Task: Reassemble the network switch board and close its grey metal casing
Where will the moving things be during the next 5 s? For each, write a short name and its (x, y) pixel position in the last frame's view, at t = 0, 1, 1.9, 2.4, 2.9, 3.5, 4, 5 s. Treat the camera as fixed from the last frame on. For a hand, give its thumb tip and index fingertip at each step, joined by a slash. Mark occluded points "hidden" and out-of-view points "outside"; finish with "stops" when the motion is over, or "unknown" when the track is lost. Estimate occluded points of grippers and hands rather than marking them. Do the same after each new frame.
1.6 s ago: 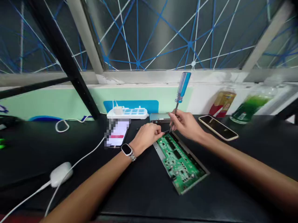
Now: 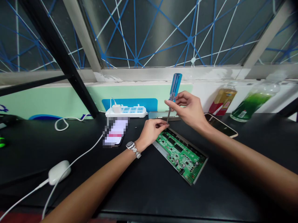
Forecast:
right hand: (166, 103)/(172, 101) (162, 103)/(162, 100) (165, 112)/(164, 112) (166, 116)/(167, 116) (166, 117)/(165, 116) (165, 117)/(164, 116) (166, 117)/(166, 117) (167, 115)/(165, 115)

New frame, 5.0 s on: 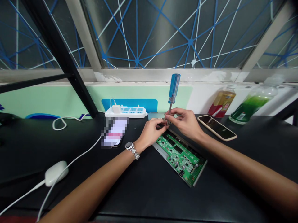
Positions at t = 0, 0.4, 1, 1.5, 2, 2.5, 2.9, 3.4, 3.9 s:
blue-handled screwdriver: (172, 100) (176, 102) (180, 96) (192, 94) (170, 104) (170, 105) (169, 105) (168, 106) (165, 105)
green circuit board: (180, 155) (180, 155) (180, 155) (180, 155) (185, 160) stops
grey metal casing tray: (179, 157) (179, 157) (179, 157) (179, 157) (185, 162) stops
left hand: (169, 127)/(170, 125) (170, 127)/(171, 127) (164, 130)/(165, 126) (148, 130)/(146, 128) (162, 137)/(160, 141) (162, 136)/(165, 134) (166, 134)/(164, 135) (166, 135)/(167, 133) (166, 135)/(164, 135)
right hand: (168, 116)/(166, 116) (167, 116)/(167, 118) (168, 114)/(169, 117) (175, 107)/(175, 110) (162, 123)/(164, 126) (163, 125)/(163, 126) (162, 125)/(163, 127) (161, 125)/(162, 129) (160, 107)/(162, 110)

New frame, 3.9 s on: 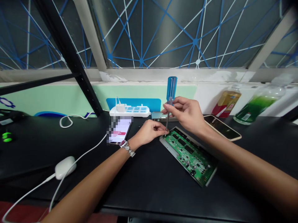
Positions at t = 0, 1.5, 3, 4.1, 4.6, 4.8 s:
right hand: (165, 105)/(167, 108) (168, 108)/(166, 106) (164, 119)/(169, 120) (166, 124)/(169, 124) stops

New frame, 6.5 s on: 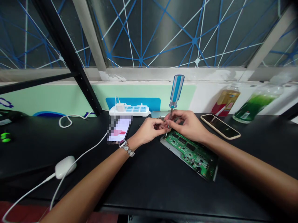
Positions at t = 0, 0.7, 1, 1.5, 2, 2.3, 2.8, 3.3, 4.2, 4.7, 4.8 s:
blue-handled screwdriver: (173, 104) (191, 88) (204, 83) (251, 172) (202, 146) (205, 142) stops
green circuit board: (190, 153) (190, 153) (190, 153) (196, 155) (174, 144) (172, 143) (175, 142) (199, 134) (173, 128) stops
grey metal casing tray: (189, 155) (189, 155) (189, 155) (194, 157) (174, 146) (175, 146) (176, 145) (181, 144) (178, 146) stops
left hand: (173, 132)/(167, 132) (170, 135)/(167, 135) (153, 128)/(153, 128) (197, 142)/(188, 137) (164, 137)/(157, 140) (161, 137)/(157, 142) (160, 135)/(157, 142) (174, 127)/(168, 136) (161, 120)/(158, 131) (165, 120)/(160, 129) (163, 120)/(161, 129)
right hand: (166, 122)/(165, 123) (175, 108)/(175, 112) (182, 102)/(181, 104) (238, 153)/(226, 148) (205, 134)/(197, 134) (176, 132)/(181, 135) (171, 137)/(174, 141) (192, 125)/(199, 131) (179, 129)/(179, 139) (180, 126)/(179, 137) (180, 127)/(180, 137)

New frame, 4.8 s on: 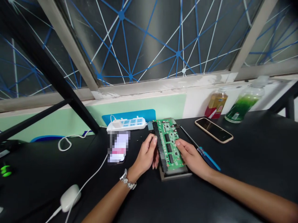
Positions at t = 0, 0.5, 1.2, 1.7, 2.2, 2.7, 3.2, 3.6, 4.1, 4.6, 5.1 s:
left hand: (159, 139)/(159, 146) (160, 139)/(161, 140) (163, 142)/(164, 136) (166, 143)/(161, 135) (163, 141)/(162, 135) (164, 141)/(159, 138) (166, 144)/(162, 140) (163, 141)/(158, 137) (163, 140)/(159, 138) (165, 141)/(159, 138) (165, 141)/(160, 138)
right hand: (176, 142)/(177, 151) (178, 141)/(177, 148) (172, 145)/(173, 155) (175, 143)/(176, 151) (176, 147)/(174, 143) (178, 142)/(176, 147) (171, 143)/(172, 153) (173, 142)/(174, 150) (172, 143)/(172, 151) (171, 145)/(174, 153) (170, 146)/(174, 153)

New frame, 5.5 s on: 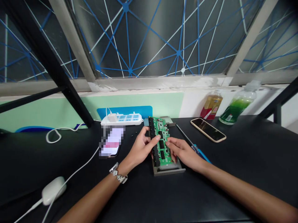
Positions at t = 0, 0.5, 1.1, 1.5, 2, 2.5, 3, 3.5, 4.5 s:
green circuit board: (161, 142) (161, 142) (160, 142) (161, 142) (160, 142) (166, 140) (166, 142) (160, 129) (162, 135)
left hand: (162, 136)/(155, 134) (162, 136)/(155, 134) (159, 135)/(154, 134) (159, 135)/(154, 134) (159, 135)/(154, 135) (157, 138)/(157, 134) (155, 141)/(158, 132) (152, 128)/(153, 134) unknown
right hand: (165, 142)/(168, 149) (164, 143)/(169, 149) (163, 144)/(166, 147) (163, 144)/(166, 147) (164, 144)/(164, 145) (166, 141)/(163, 147) (169, 136)/(166, 144) (172, 135)/(172, 132) (171, 134)/(172, 140)

